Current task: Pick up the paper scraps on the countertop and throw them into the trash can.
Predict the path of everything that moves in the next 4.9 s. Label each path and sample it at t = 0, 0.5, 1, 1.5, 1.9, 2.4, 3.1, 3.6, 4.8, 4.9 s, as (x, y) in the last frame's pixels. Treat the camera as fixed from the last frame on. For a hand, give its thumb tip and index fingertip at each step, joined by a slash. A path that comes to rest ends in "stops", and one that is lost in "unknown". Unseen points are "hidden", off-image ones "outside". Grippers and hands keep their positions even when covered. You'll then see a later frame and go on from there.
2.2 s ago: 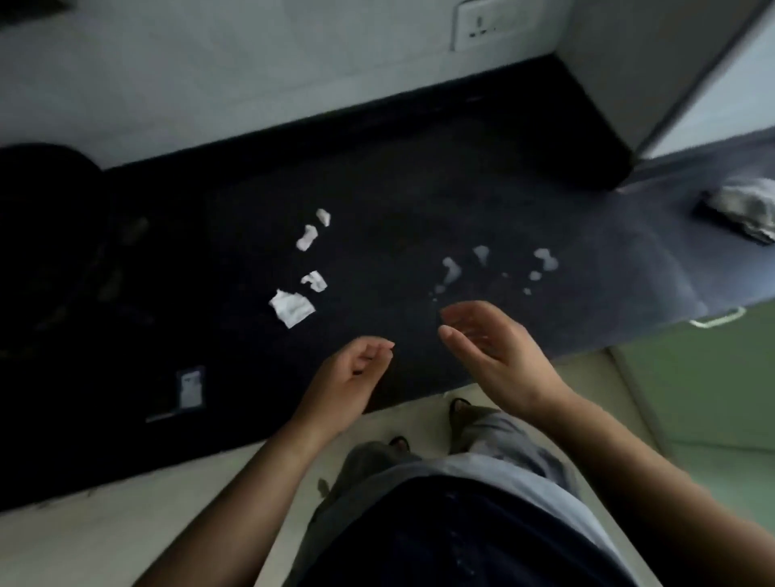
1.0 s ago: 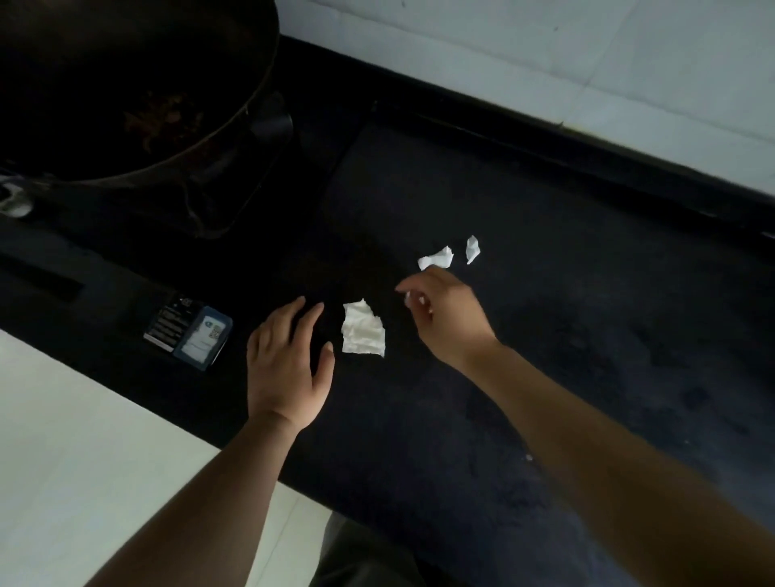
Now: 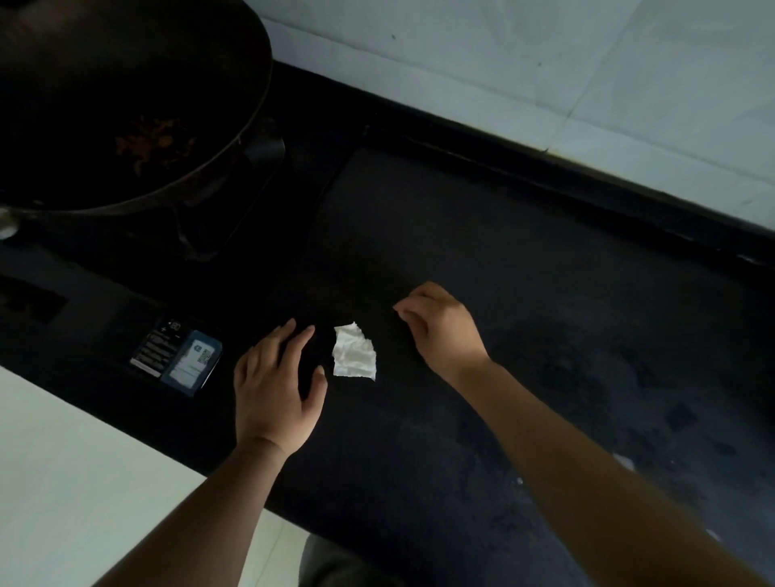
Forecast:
white paper scraps: (394, 316) (354, 352) (335, 349) (352, 415) outside hidden hidden hidden hidden outside
left hand: (319, 368)/(307, 332) (314, 371)/(307, 331) (265, 349)/(276, 317) (261, 368)/(276, 333) outside unknown
right hand: (407, 308)/(399, 305) (351, 354)/(345, 340) (327, 352)/(335, 339) (335, 390)/(329, 406) outside unknown

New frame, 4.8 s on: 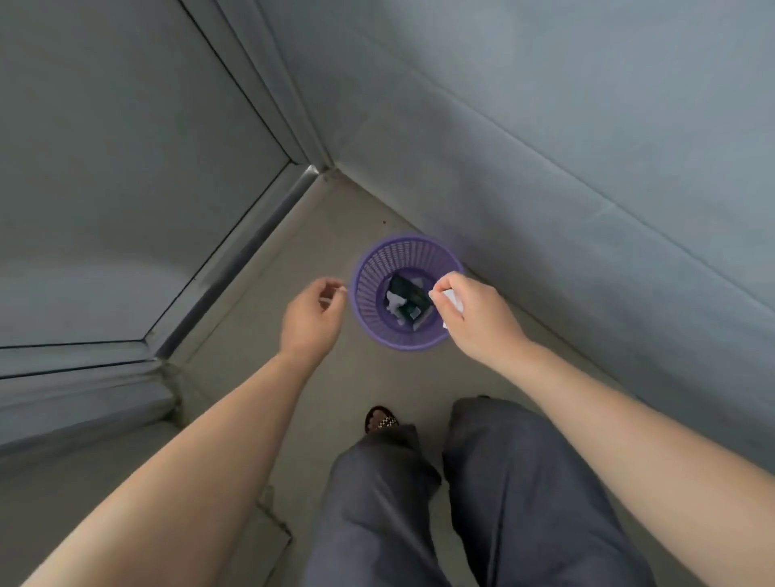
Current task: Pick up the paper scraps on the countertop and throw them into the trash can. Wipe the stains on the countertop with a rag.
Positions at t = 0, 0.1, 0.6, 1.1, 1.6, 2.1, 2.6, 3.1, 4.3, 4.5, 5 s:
white paper scraps: (451, 303) (436, 290) (395, 284) (396, 299) (396, 299) (396, 299) (396, 299) (396, 299) hidden hidden hidden
left hand: (343, 288)/(348, 289) (345, 284)/(347, 282) (360, 282)/(355, 267) (365, 284)/(342, 264) (228, 407)/(232, 381) unknown
right hand: (434, 291)/(435, 295) (421, 282)/(423, 283) (387, 283)/(391, 280) (397, 283)/(407, 279) (360, 356)/(380, 301) unknown

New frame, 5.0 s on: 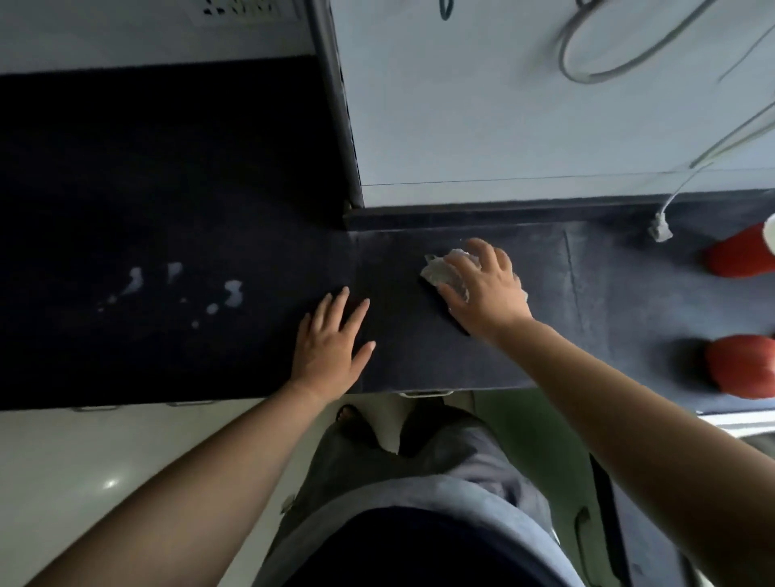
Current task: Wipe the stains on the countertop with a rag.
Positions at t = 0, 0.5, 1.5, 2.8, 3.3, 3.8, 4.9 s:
gray cloth rag: (466, 281) (465, 297) (258, 306) (244, 307) (217, 292) (193, 279) (156, 287)
left hand: (372, 342)/(364, 298) (371, 341)/(363, 300) (135, 358)/(130, 324) (136, 365)/(130, 327) (60, 328)/(79, 300) (34, 297)/(48, 269) (34, 297)/(48, 269)
right hand: (441, 281)/(446, 256) (436, 312)/(434, 281) (225, 300)/(240, 284) (211, 296)/(227, 281) (186, 272)/(212, 268) (159, 252)/(185, 245) (119, 270)/(141, 258)

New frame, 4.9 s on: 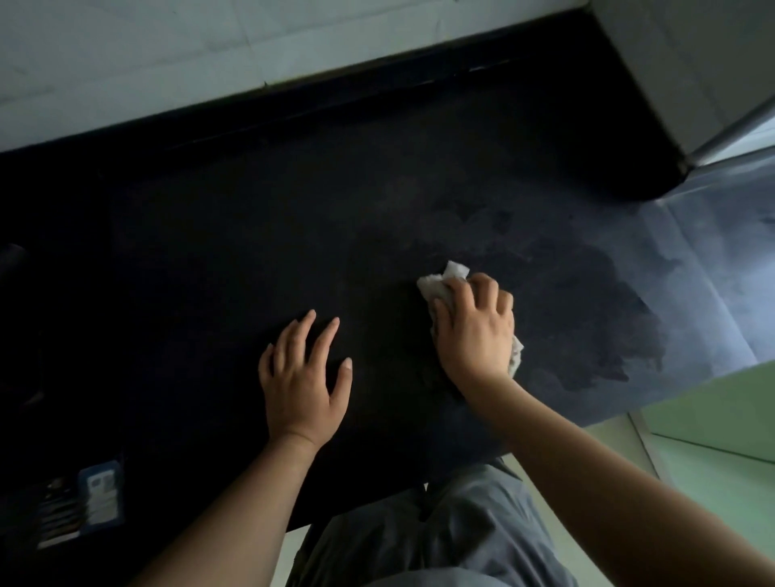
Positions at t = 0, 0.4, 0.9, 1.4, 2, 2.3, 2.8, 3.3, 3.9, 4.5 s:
gray cloth rag: (466, 312) (463, 329) (391, 322) (415, 327) (492, 293) (517, 309) (460, 303) (461, 318) (528, 367) (638, 436)
left hand: (345, 359)/(334, 323) (346, 359)/(333, 323) (334, 388)/(321, 347) (343, 438)/(328, 387) (393, 414)/(345, 376) (410, 403)/(361, 372) (405, 405)/(368, 378) (390, 451)/(366, 408) (382, 470)/(363, 421) (475, 465)/(433, 418)
right hand: (440, 301)/(452, 283) (434, 325)/(443, 303) (362, 324)/(367, 301) (386, 325)/(395, 303) (469, 285)/(475, 266) (500, 317)/(493, 295) (438, 316)/(427, 291) (434, 313)/(433, 291) (501, 358)/(509, 337) (640, 423)/(636, 394)

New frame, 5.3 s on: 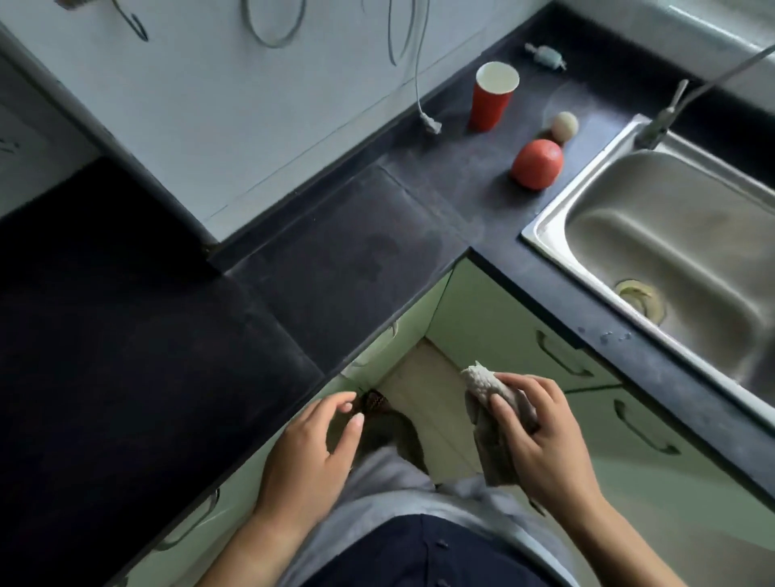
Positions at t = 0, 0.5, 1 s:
gray cloth rag: (496, 414) (380, 228) (335, 235)
left hand: (358, 417)/(360, 394) (323, 288)/(312, 282) (331, 306)/(300, 289)
right hand: (492, 401)/(489, 383) (373, 222)/(369, 208) (339, 241)/(320, 219)

